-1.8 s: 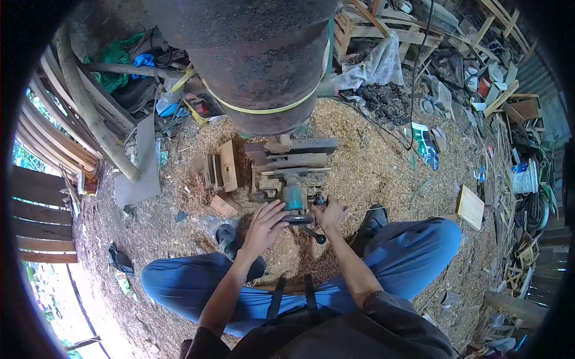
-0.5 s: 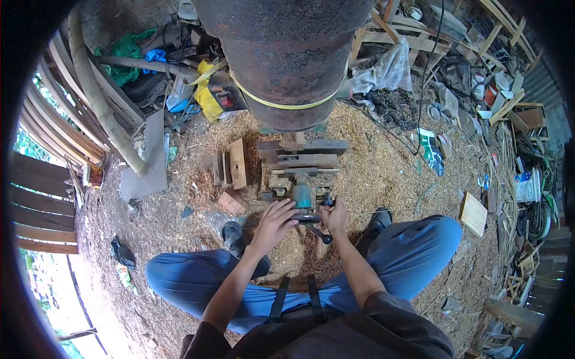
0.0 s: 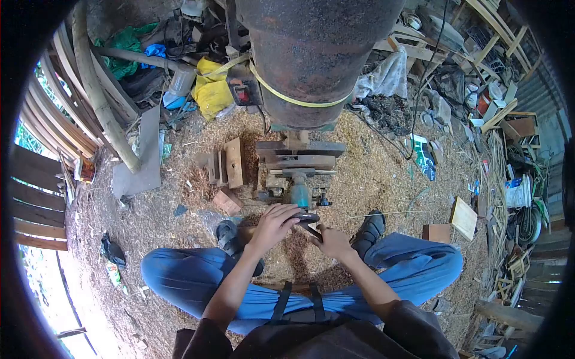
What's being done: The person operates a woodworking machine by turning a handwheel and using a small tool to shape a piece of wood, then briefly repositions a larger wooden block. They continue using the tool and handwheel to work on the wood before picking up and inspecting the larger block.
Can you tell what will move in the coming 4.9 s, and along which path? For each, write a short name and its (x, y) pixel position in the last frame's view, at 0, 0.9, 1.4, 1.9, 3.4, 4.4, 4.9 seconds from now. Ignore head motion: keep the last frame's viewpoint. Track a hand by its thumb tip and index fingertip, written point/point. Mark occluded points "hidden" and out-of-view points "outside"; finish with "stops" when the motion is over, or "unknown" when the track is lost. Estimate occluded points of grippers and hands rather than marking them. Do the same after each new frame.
metal lever with black ball knob: (315, 233) (310, 235) (313, 233) (310, 239) (294, 235) (304, 232) (307, 232)
left hand: (298, 221)/(298, 210) (297, 222)/(298, 210) (300, 221)/(299, 208) (289, 223)/(287, 211) (273, 223)/(283, 209) stops
right hand: (313, 235)/(322, 228) (308, 237)/(315, 239) (310, 236)/(317, 234) (305, 231)/(307, 233) (286, 247)/(291, 244) (312, 236)/(313, 237) (307, 234)/(310, 237)

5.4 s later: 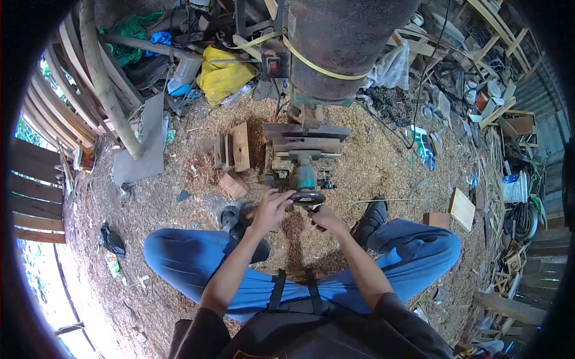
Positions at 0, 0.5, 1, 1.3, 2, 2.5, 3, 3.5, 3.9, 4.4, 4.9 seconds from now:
left hand: (289, 201)/(294, 190) (285, 203)/(294, 191) (299, 202)/(307, 190) (297, 201)/(304, 191) (299, 201)/(298, 191) (273, 191)/(270, 180) (274, 167)/(266, 156) (280, 170)/(280, 159) (267, 174)/(261, 165) (273, 185)/(271, 164) (271, 171)/(265, 156)
right hand: (307, 212)/(310, 217) (309, 215)/(314, 217) (323, 218)/(328, 213) (330, 217)/(329, 216) (338, 214)/(342, 202) (287, 199)/(284, 184) (275, 193)/(274, 180) (276, 192)/(274, 181) (277, 194)/(275, 184) (278, 194)/(276, 185) (285, 179)/(287, 167)

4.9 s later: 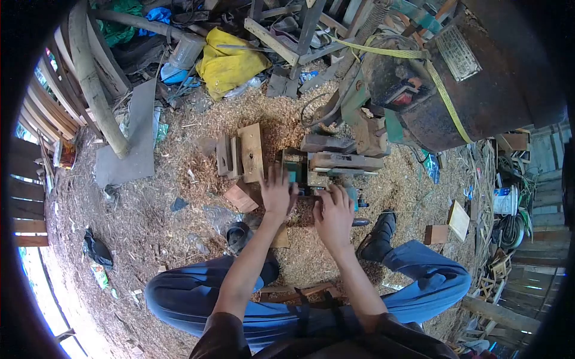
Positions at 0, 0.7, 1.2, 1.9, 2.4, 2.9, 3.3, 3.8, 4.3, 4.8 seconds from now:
black handwheel on sliding vise: (354, 222) (354, 222) (354, 222) (354, 222) (354, 222) (354, 222) (354, 222) (358, 224) (346, 223) (340, 223)
left hand: (291, 185)/(284, 168) (296, 188)/(296, 174) (294, 201)/(303, 189) (305, 193)/(308, 173) (304, 196)/(306, 168) (300, 198)/(302, 190) (327, 230)/(332, 212) (346, 229)/(350, 216) (327, 229)/(331, 218) (322, 228)/(326, 218)
right hand: (320, 205)/(324, 191) (326, 202)/(327, 193) (325, 203)/(326, 194) (324, 204)/(325, 195) (325, 204)/(324, 195) (362, 210)/(364, 199) (344, 238)/(347, 226) (339, 234)/(340, 227) (343, 235)/(348, 232) (335, 236)/(341, 241)

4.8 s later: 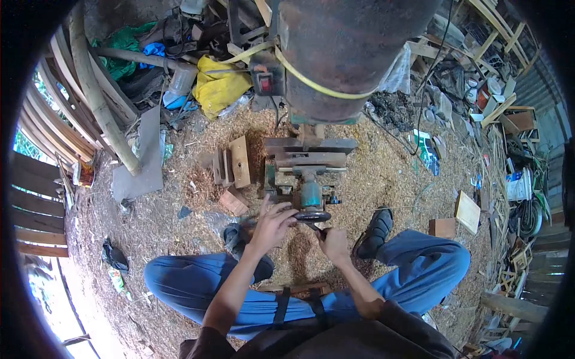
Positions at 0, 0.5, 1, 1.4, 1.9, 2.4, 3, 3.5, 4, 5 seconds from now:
right hand: (317, 231)/(326, 237) (316, 224)/(312, 230) (316, 226)/(319, 228) (317, 222)/(319, 219) (311, 230)/(320, 229) (314, 233)/(319, 224) (314, 228)/(322, 233) (317, 232)/(323, 232) (319, 223)/(321, 232) (311, 230)/(326, 233)

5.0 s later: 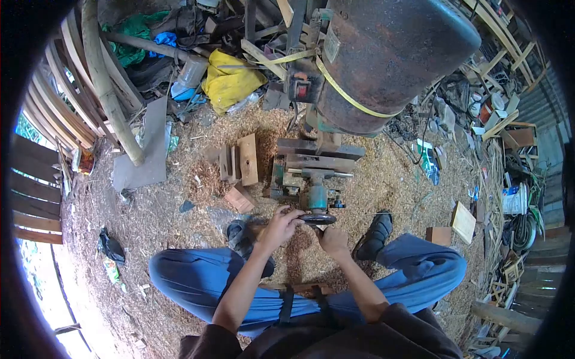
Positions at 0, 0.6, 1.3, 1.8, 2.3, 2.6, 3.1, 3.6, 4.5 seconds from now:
left hand: (298, 219)/(303, 211) (304, 223)/(312, 213) (293, 204)/(288, 192) (296, 214)/(292, 194) (296, 211)/(290, 198) (298, 210)/(293, 194) (297, 208)/(285, 192) (283, 209)/(284, 187) (285, 206)/(282, 183)
right hand: (316, 231)/(329, 235) (319, 238)/(326, 233) (353, 216)/(353, 208) (332, 214)/(330, 206) (328, 214)/(326, 209) (328, 219)/(326, 214) (331, 220)/(328, 215) (327, 220)/(325, 215) (319, 219)/(319, 213)

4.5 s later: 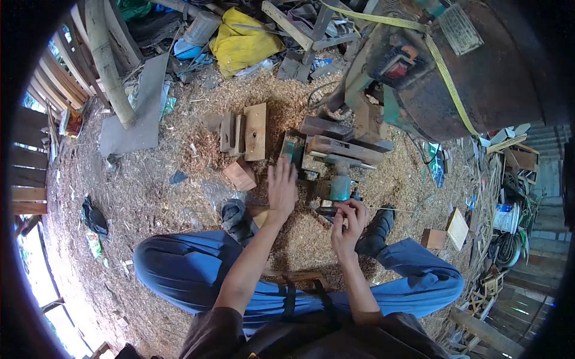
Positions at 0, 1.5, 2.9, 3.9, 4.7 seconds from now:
metal lever with black ball knob: (330, 219) (330, 219) (330, 227) (330, 221) (342, 220)
left hand: (293, 190)/(294, 164) (301, 176)/(299, 158) (315, 212)/(321, 204) (314, 212)/(319, 200) (325, 211)/(331, 198)
right hand: (337, 214)/(338, 207) (365, 205)/(365, 198) (324, 224)/(334, 230) (324, 223)/(332, 224) (332, 219)/(342, 221)

